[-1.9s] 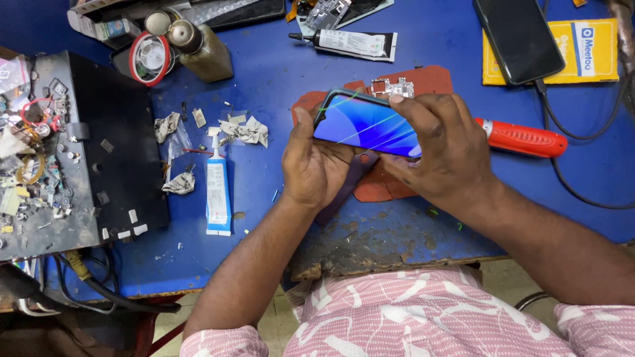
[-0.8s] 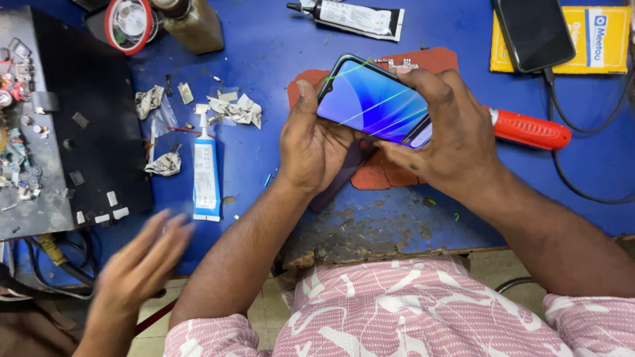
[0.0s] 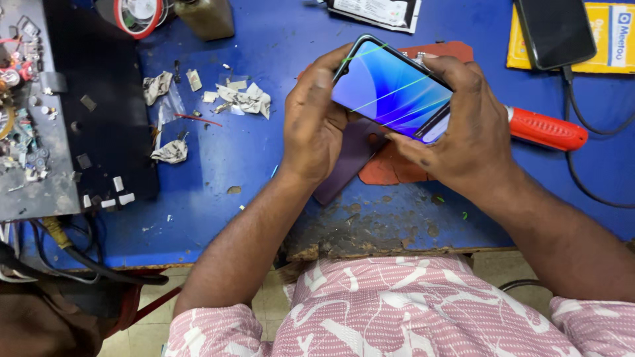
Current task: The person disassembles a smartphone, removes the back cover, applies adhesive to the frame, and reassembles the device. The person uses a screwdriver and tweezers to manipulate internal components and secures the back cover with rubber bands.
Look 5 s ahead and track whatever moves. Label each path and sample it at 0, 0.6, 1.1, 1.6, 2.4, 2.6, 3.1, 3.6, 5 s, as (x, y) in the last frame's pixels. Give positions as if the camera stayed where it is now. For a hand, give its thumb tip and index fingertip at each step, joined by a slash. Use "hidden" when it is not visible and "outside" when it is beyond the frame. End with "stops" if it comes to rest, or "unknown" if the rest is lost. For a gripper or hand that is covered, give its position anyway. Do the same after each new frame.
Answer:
smartphone with blue wallpaper: (394, 90) (380, 110) (366, 73) (389, 98) (383, 97) (383, 95) (379, 97) (373, 87) (343, 96)
dark purple phone case: (347, 161) (347, 161) (347, 161) (347, 161) (347, 161) (347, 161) (347, 161) (347, 161) (334, 100)
green rubber band: (387, 94) (385, 117) (405, 91) (428, 62) stops
left hand: (324, 71)/(357, 51) (326, 65)/(350, 82) (344, 75)/(327, 50) (359, 98)/(344, 77) (369, 91)/(355, 70) (368, 90)/(354, 69) (366, 91)/(352, 64) (361, 76)/(344, 54) (303, 103)/(299, 62)
right hand: (388, 136)/(433, 63) (388, 144)/(408, 81) (393, 130)/(415, 60) (416, 111)/(434, 80) (415, 115)/(432, 83) (417, 111)/(436, 80) (414, 115)/(426, 83) (382, 142)/(416, 72) (367, 146)/(357, 95)

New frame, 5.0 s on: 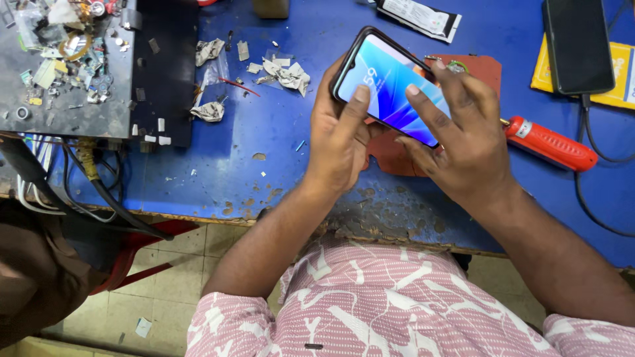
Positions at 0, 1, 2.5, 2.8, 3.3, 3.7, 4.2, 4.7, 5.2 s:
smartphone with blue wallpaper: (393, 89) (395, 107) (465, 84) (499, 62) (509, 62) (433, 85) (430, 110) (505, 83) (527, 73)
dark purple phone case: (391, 87) (395, 102) (463, 85) (497, 63) (507, 63) (433, 86) (427, 111) (503, 84) (524, 74)
left hand: (358, 87)/(359, 53) (355, 114)/(343, 81) (360, 59)/(369, 29) (361, 15)/outside (388, 81)/(393, 62) (390, 81)/(406, 74) (389, 72)/(396, 60) (383, 75)/(390, 63) (387, 80)/(391, 64)
right hand: (401, 142)/(409, 88) (438, 137)/(449, 100) (450, 119)/(516, 66) (469, 99)/(557, 46) (475, 100)/(567, 45) (417, 135)/(470, 59) (485, 98)/(409, 104) (571, 83)/(476, 72) (587, 80)/(494, 70)

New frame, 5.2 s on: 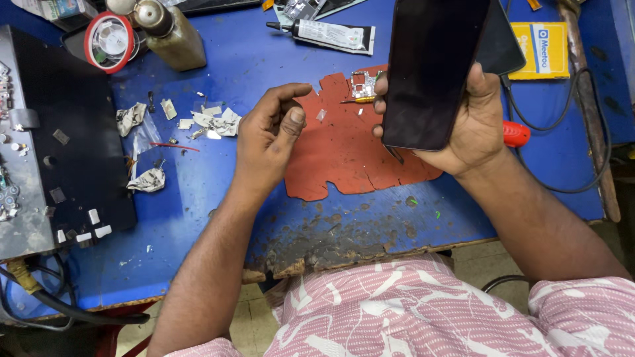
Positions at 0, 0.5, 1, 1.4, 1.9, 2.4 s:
right hand: (484, 63)/(402, 71) (486, 63)/(408, 67) (481, 64)/(402, 64) (483, 70)/(408, 75) (480, 67)/(402, 67) (486, 69)/(398, 58)

